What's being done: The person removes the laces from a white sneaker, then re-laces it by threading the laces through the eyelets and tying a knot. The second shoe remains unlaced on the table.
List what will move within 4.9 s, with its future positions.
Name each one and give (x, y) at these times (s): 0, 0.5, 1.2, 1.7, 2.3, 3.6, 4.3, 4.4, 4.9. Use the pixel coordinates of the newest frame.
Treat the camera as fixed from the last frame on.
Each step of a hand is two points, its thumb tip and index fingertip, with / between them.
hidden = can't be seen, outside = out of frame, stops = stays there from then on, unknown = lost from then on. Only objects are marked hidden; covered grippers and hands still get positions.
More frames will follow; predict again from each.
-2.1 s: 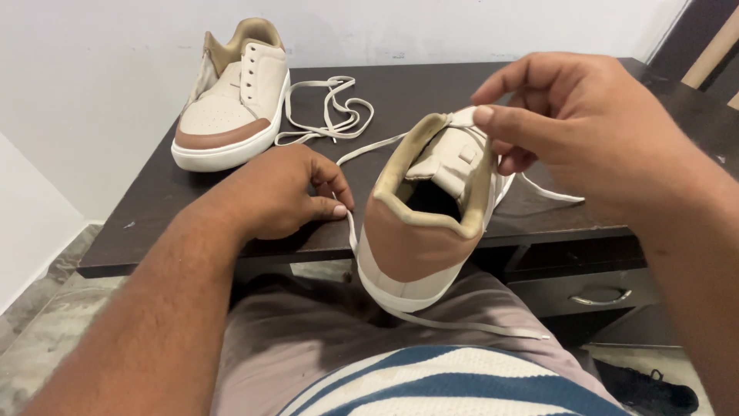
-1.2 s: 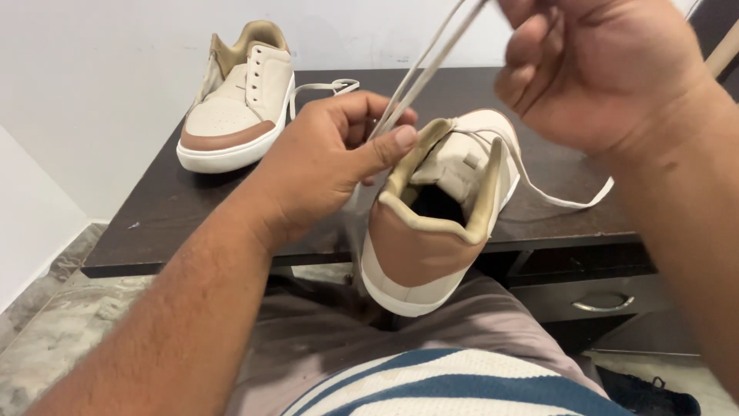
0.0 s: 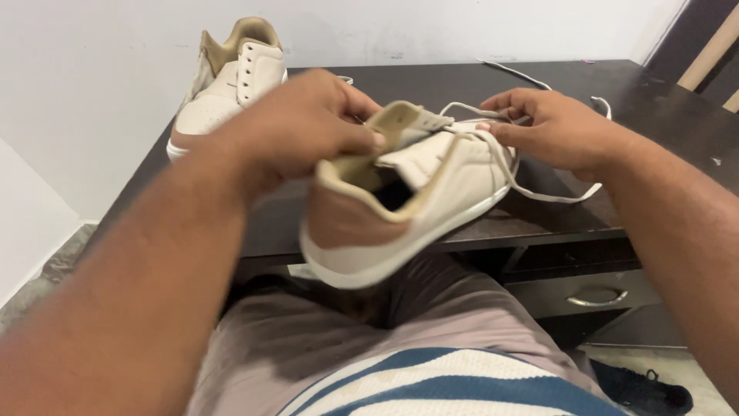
white sneaker with tan trim: (404, 194) (369, 186) (369, 190) (365, 189) (365, 186) stops
white flat shoelace: (479, 133) (442, 135) (439, 150) (427, 138) (479, 151) (472, 189) (491, 186) (511, 209) (471, 201)
left hand: (379, 148)/(390, 135) (367, 126)/(364, 103) (405, 106)/(381, 108) (400, 108)/(372, 114) (401, 109)/(369, 118) (405, 106)/(376, 111) (405, 106)/(372, 117) stops
right hand: (483, 129)/(483, 117) (486, 125)/(488, 130) (408, 143)/(443, 167) (411, 132)/(429, 148) (499, 157)/(538, 191) (415, 129)/(439, 136) (459, 151)/(475, 165) (476, 171)/(491, 185) (466, 172)/(488, 189)

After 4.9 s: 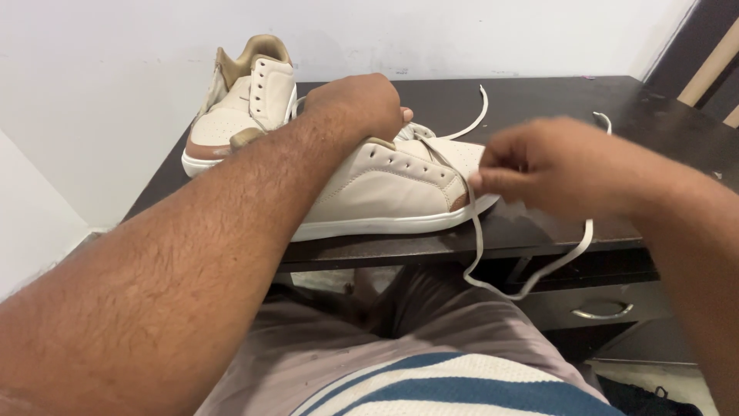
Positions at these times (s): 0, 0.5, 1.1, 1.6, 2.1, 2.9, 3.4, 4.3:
white flat shoelace: (475, 208) (475, 209) (477, 215) (494, 222) (482, 233) (449, 235) (494, 226) (495, 254)
right hand: (470, 179)/(491, 197) (409, 144)/(440, 159) (427, 140)/(445, 141) (454, 156)/(463, 165) (483, 230)/(505, 238) (416, 137)/(444, 152) (458, 151)/(470, 159) (472, 236)/(501, 241)

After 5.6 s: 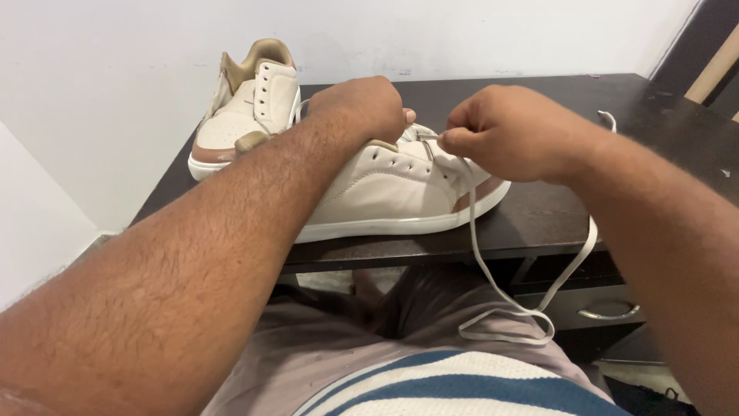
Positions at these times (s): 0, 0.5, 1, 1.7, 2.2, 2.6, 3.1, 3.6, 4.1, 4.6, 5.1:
white flat shoelace: (477, 248) (491, 245) (456, 251) (471, 249) (523, 259) (546, 274) (520, 247) (522, 182) (612, 152) (462, 215) (436, 165)
left hand: (411, 118)/(381, 130) (409, 117)/(378, 128) (409, 118)/(378, 131) (411, 117)/(382, 132) (410, 116)/(379, 128) (410, 117)/(374, 126) (548, 117)/(527, 83) (367, 108)/(390, 123) (125, 142)/(148, 159) (422, 201)/(435, 137) (413, 141)/(415, 143)
right hand: (441, 138)/(454, 157) (461, 187)/(470, 204) (432, 147)/(467, 169) (441, 152)/(454, 168) (474, 212)/(505, 230) (514, 237)/(544, 269) (524, 197)/(509, 227) (547, 183)/(544, 228) (722, 119)/(706, 156) (485, 174)/(468, 217) (480, 153)/(467, 201)

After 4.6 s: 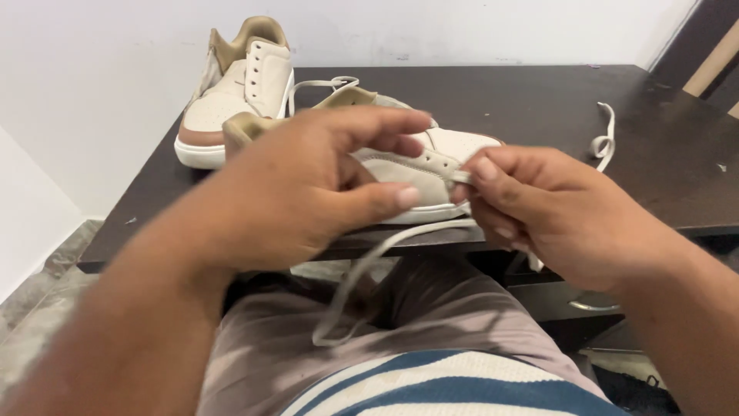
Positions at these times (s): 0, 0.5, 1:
white flat shoelace: (456, 208) (430, 155) (390, 60)
left hand: (414, 193)/(430, 125) (406, 129)/(408, 132) outside/(112, 17)
right hand: (481, 165)/(461, 210) (476, 143)/(461, 193) (663, 101)/(647, 136)

